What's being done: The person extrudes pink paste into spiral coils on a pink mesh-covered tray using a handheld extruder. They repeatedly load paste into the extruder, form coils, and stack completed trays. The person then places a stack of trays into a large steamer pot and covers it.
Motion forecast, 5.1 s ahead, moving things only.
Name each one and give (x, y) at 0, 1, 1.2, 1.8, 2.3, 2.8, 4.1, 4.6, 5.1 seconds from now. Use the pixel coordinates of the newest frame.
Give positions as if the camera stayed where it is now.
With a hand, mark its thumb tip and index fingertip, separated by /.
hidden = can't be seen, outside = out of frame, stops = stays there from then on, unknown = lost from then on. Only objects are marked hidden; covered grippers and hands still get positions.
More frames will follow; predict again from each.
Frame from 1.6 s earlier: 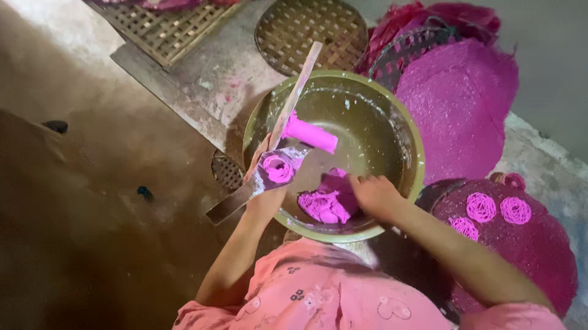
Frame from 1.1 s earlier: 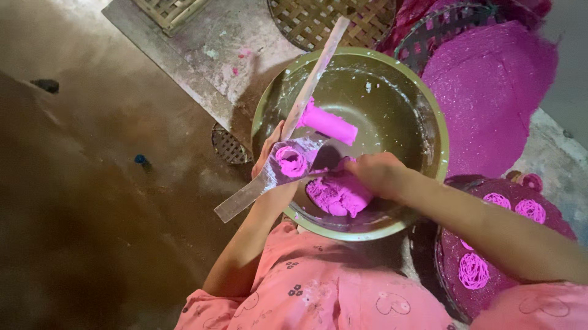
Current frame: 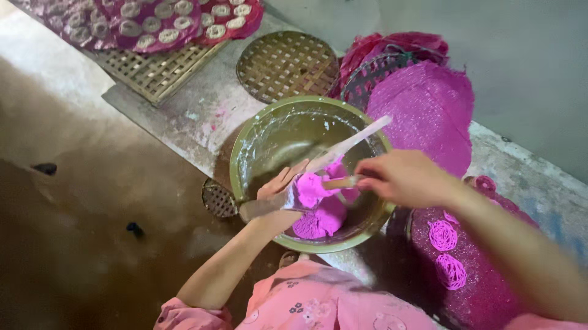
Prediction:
wooden hand-press extruder: (308, 183) (288, 151) (282, 150) (281, 153) (299, 182) (300, 178) (261, 142) (393, 241) (460, 259)
thin flat spatula: (340, 182) (325, 159) (308, 179) (312, 177) hidden hidden (296, 217) (307, 216) (318, 215)
left hand: (310, 198)/(311, 173) (295, 161)/(283, 136) (286, 163)/(276, 137) (286, 156)/(273, 126) (304, 196)/(310, 175) (307, 200)/(314, 175) (271, 175)/(272, 160) (371, 255)/(378, 234) (432, 275)/(441, 252)
right hand: (362, 191)/(358, 184) (342, 186)/(337, 165) (324, 197)/(315, 176) (344, 195)/(331, 180) (345, 206)/(333, 193) (328, 200)/(319, 186) (328, 199)/(320, 184) (454, 256)/(475, 206) outside/(495, 254)

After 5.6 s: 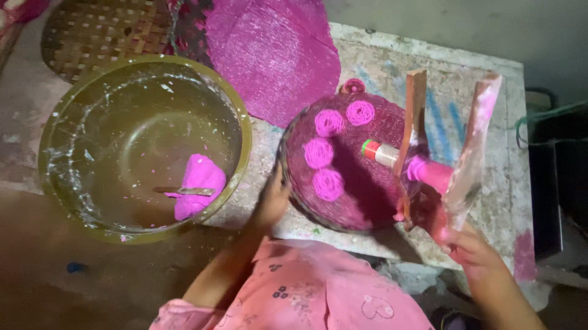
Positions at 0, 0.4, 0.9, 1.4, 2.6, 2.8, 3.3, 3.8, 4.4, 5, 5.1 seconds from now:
wooden hand-press extruder: (427, 170) (381, 180) (363, 175) (356, 168) (382, 161) (363, 174) (364, 150) (370, 145) (388, 135) (448, 165) (461, 169)
left hand: (292, 179)/(279, 153) (300, 131)/(301, 110) (298, 115)/(313, 116) (296, 109)/(308, 116) (315, 182)/(319, 153) (296, 114)/(338, 108) (306, 93)/(321, 103) (309, 89)/(323, 100) (343, 142)/(346, 134) (344, 173)/(349, 164) (340, 165)/(345, 160)
right hand: (439, 233)/(412, 185) (418, 221)/(382, 223) (403, 192)/(383, 217) (390, 191)/(387, 221) (419, 186)/(395, 206) (408, 188)/(386, 211) (398, 160)/(396, 193) (400, 157)/(402, 184) (418, 153)/(407, 174) (474, 204)/(427, 184) (487, 213)/(443, 184)

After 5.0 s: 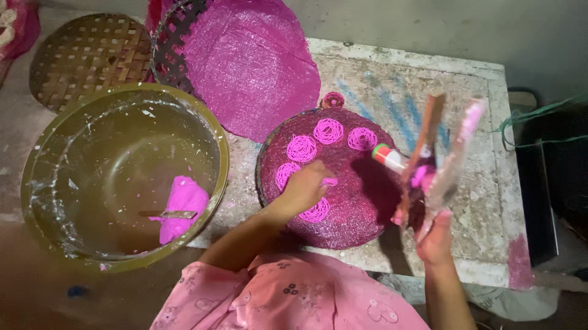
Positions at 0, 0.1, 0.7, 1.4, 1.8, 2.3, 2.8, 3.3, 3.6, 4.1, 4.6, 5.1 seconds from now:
wooden hand-press extruder: (427, 174) (440, 178) (442, 175) (345, 160) (346, 154) (347, 146) (359, 139) (377, 155) (372, 152) (379, 148) (386, 135) (401, 115)
left hand: (328, 186)/(333, 177) (323, 179)/(328, 174) (148, 181)/(155, 171) (279, 106)/(297, 120) (279, 103)/(297, 118) (283, 97)/(302, 111) (319, 136)/(333, 148) (321, 96)/(334, 111) (319, 94)/(330, 113) (325, 95)/(333, 111) (355, 111)/(368, 137) (347, 155)/(351, 121)
right hand: (454, 214)/(410, 195) (467, 222)/(425, 193) (469, 214)/(429, 188) (380, 171)/(387, 202) (373, 165)/(383, 188) (379, 159)/(388, 181) (385, 156)/(384, 170) (408, 165)/(409, 193) (399, 162)/(397, 179) (405, 157)/(406, 169) (416, 151)/(418, 171) (417, 150)/(413, 158)

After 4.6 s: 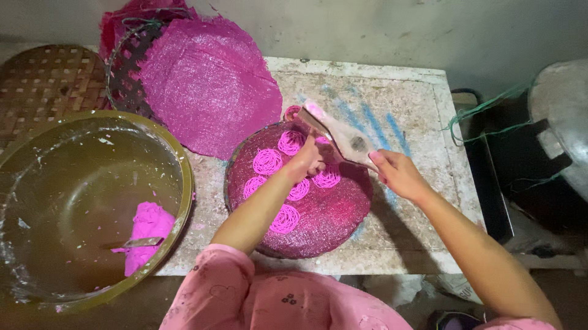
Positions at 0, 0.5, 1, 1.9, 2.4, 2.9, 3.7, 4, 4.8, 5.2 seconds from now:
wooden hand-press extruder: (345, 142) (354, 122) (177, 302) (95, 213) (20, 215) (30, 219) outside (11, 219) (28, 199) (20, 201)
thin flat spatula: (134, 243) (134, 243) (134, 243) (134, 243) (134, 243) (108, 249) (78, 267) (112, 208) (56, 170) (106, 159)
left hand: (314, 122)/(331, 146) (308, 164)/(309, 132) (190, 295)/(199, 279) (107, 241)/(117, 234) (46, 223)/(18, 210) (43, 219)/(7, 201) (11, 231)/outside (39, 236)/(39, 229) (62, 222)/(71, 213) (56, 221)/(56, 211)
right hand: (373, 154)/(378, 173) (372, 153)/(371, 161) (219, 306)/(221, 255) (74, 204)/(26, 187) (39, 220)/(25, 211) (143, 228)/(143, 217) (125, 239)/(118, 237) (155, 195)/(145, 197) (115, 182)/(93, 162) (150, 173)/(143, 169)

